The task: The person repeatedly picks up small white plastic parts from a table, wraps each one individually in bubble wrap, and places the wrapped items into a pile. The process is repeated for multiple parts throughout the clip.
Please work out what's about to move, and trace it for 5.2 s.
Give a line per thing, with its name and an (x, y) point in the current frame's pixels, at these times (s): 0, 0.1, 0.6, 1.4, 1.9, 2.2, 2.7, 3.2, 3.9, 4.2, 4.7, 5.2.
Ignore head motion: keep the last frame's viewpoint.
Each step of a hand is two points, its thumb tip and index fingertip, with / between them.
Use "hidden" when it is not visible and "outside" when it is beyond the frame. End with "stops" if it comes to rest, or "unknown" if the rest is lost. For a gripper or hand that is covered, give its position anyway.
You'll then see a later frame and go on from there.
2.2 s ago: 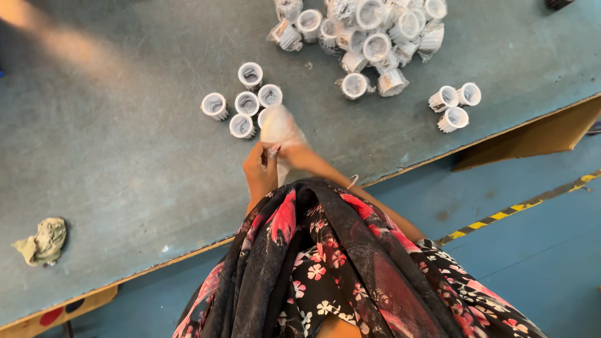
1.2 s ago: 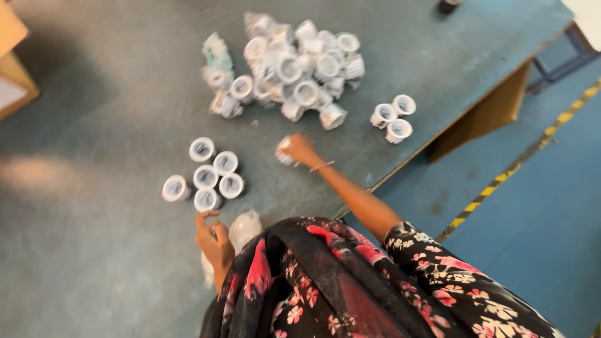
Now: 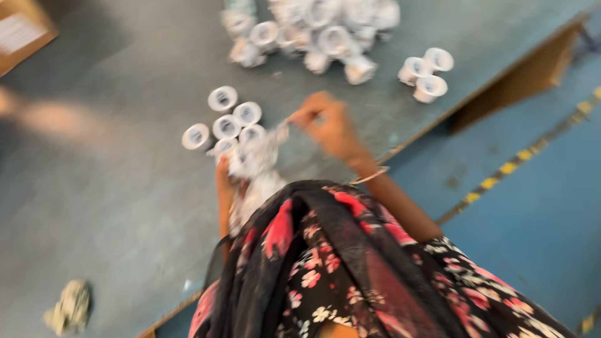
white ribbed plastic housing: (244, 160) (239, 160) (240, 159) (271, 139) (304, 128) (317, 96) (255, 123) (252, 131) (287, 132) (291, 132) (294, 130) (299, 140)
clear plastic wrapper: (263, 148) (253, 146) (263, 144) (297, 129) (265, 132) (251, 147) (250, 151) (246, 159) (274, 155) (277, 157) (280, 156) (279, 164)
left hand: (224, 163)/(238, 165) (220, 156)/(234, 158) (238, 154)/(244, 145) (262, 143)/(265, 132) (249, 136)/(255, 130) (223, 165)/(229, 150) (287, 146)/(252, 129) (281, 150)/(252, 128) (303, 152)/(273, 124) (308, 152)/(277, 141) (309, 151)/(279, 141) (318, 158)/(284, 141)
right hand: (297, 118)/(300, 114) (304, 100)/(307, 104) (283, 136)/(277, 134) (301, 138)/(292, 140) (322, 121)/(311, 125) (341, 107)/(329, 102) (289, 133)/(274, 124) (278, 139)/(261, 107) (267, 126)/(300, 114) (280, 153)/(303, 113) (277, 138)/(305, 116) (300, 109)/(307, 109)

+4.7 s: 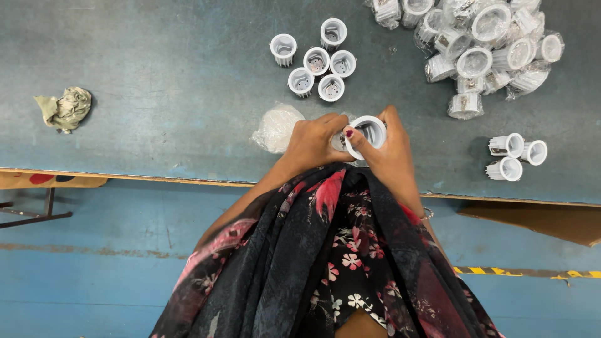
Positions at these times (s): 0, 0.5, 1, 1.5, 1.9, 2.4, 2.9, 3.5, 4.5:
white ribbed plastic housing: (363, 137) (363, 148) (373, 167) (379, 185) (372, 155) (463, 155) stops
white ribbed plastic housing: (331, 88) (331, 88) (331, 88) (331, 88) (331, 88) (331, 88) (317, 47) outside (316, 74)
clear plastic wrapper: (338, 142) (335, 148) (344, 160) (352, 173) (344, 154) (286, 153) (279, 145) (292, 134) (289, 140)
left hand: (356, 151)/(343, 130) (360, 162)/(349, 135) (366, 176)/(360, 149) (366, 195)/(366, 165) (363, 170)/(346, 146) (271, 142)/(269, 131) (265, 137)/(260, 122) (278, 125)/(274, 109) (273, 129)/(269, 116)
right hand: (347, 131)/(373, 129) (378, 128)/(379, 128) (372, 160)/(365, 153) (382, 174)/(379, 167) (392, 149)/(390, 139) (453, 142)/(466, 130) (308, 95)/(327, 70) (354, 93)/(374, 37) (308, 99)/(322, 72)

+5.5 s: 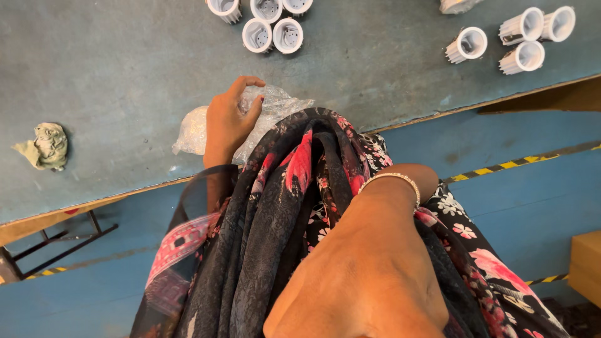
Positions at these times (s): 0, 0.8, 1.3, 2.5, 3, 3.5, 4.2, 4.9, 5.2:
white ribbed plastic housing: hidden hidden outside (326, 87) (298, 67) (320, 64) (342, 74) (345, 81) (360, 94)
clear plastic wrapper: (275, 103) (308, 89) (308, 74) hidden hidden hidden hidden hidden hidden
clear plastic wrapper: hidden hidden outside (319, 92) (322, 64) (334, 72) (355, 73) (367, 71) (374, 78)
left hand: (263, 98)/(260, 84) (292, 85)/(286, 71) (278, 67)/(282, 73) (334, 101)/(318, 64) (309, 84)/(285, 53) (329, 79)/(305, 49) (344, 96)/(330, 60) (349, 98)/(335, 62) (356, 107)/(353, 73)

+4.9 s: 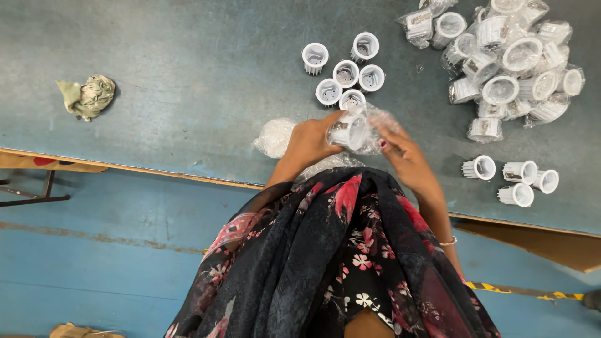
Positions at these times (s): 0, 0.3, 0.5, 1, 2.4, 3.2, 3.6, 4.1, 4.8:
white ribbed plastic housing: (348, 131) (358, 147) (363, 143) (437, 136) (359, 155) (362, 155) (358, 157) (451, 196) (485, 193)
clear plastic wrapper: (371, 130) (375, 138) (376, 147) (342, 118) (328, 164) (330, 163) (326, 161) (323, 143) (374, 138)
left hand: (346, 147)/(345, 110) (350, 157)/(358, 125) (353, 150)/(361, 125) (303, 120)/(302, 112) (351, 170)/(359, 122) (352, 173)/(362, 125) (343, 172)/(357, 130) (313, 141)/(315, 117) (368, 127)/(367, 110)
right hand: (382, 146)/(377, 128) (382, 148)/(383, 133) (379, 147)/(382, 135) (452, 129)/(450, 137) (384, 142)/(380, 160) (393, 152)/(384, 160) (366, 149)/(373, 164) (457, 198)/(446, 209) (399, 151)/(422, 114)

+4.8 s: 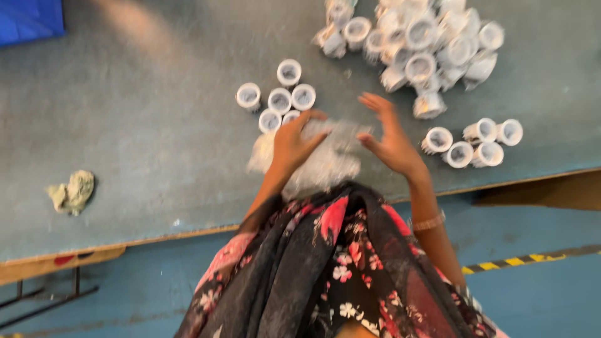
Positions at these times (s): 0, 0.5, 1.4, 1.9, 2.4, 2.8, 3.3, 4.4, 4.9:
white ribbed plastic housing: (331, 41) (331, 41) (331, 41) (331, 41) (331, 41) (331, 41) (331, 41) (315, 147) (305, 133)
plastic bag stuffed with wrappers: (324, 171) (316, 159) (305, 143) (287, 139) (297, 152) (308, 145) (264, 118) (319, 205) (319, 205)
clear plastic wrapper: (336, 138) (321, 121) (367, 110) hidden hidden hidden hidden hidden hidden
clear plastic wrapper: (329, 41) (329, 41) (329, 41) (329, 41) (329, 41) (329, 41) (329, 41) (325, 155) (317, 150)
left hand: (326, 130)/(320, 115) (327, 105)/(314, 91) (297, 131)/(299, 126) (323, 161)/(326, 141) (303, 143)/(307, 133) (307, 148)/(311, 138) (223, 128)/(233, 137) (296, 130)/(310, 131) (281, 124)/(296, 120)
right hand: (362, 141)/(372, 100) (318, 141)/(318, 94) (375, 108)/(367, 95) (320, 142)/(311, 138) (309, 147)/(302, 141) (308, 150)/(307, 143) (325, 69)/(319, 62) (334, 171)/(329, 148) (341, 177)/(335, 169)

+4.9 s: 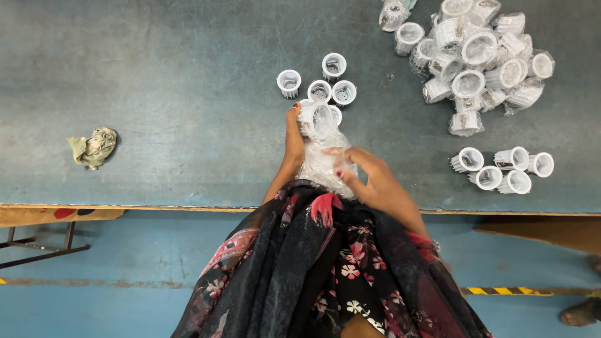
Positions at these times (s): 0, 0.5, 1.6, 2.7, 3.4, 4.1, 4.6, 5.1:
white ribbed plastic housing: (316, 119) (320, 124) (339, 141) (346, 140) (351, 146) (349, 146) (371, 131) (353, 125)
clear plastic wrapper: (324, 139) (330, 138) (349, 140) (343, 177) (342, 178) (338, 177) (312, 163) (279, 164)
left hand: (293, 107)/(309, 106) (300, 109)/(316, 114) (335, 127)/(347, 124) (341, 164)/(337, 116) (338, 167)/(335, 122) (343, 166)/(338, 124) (308, 153)/(305, 145) (280, 165)/(275, 164)
right hand: (343, 170)/(339, 161) (351, 156)/(343, 149) (348, 137)/(353, 122) (387, 125)/(373, 147) (339, 129)/(364, 143) (345, 173)/(348, 127) (359, 140)/(373, 121) (363, 103)/(386, 90)

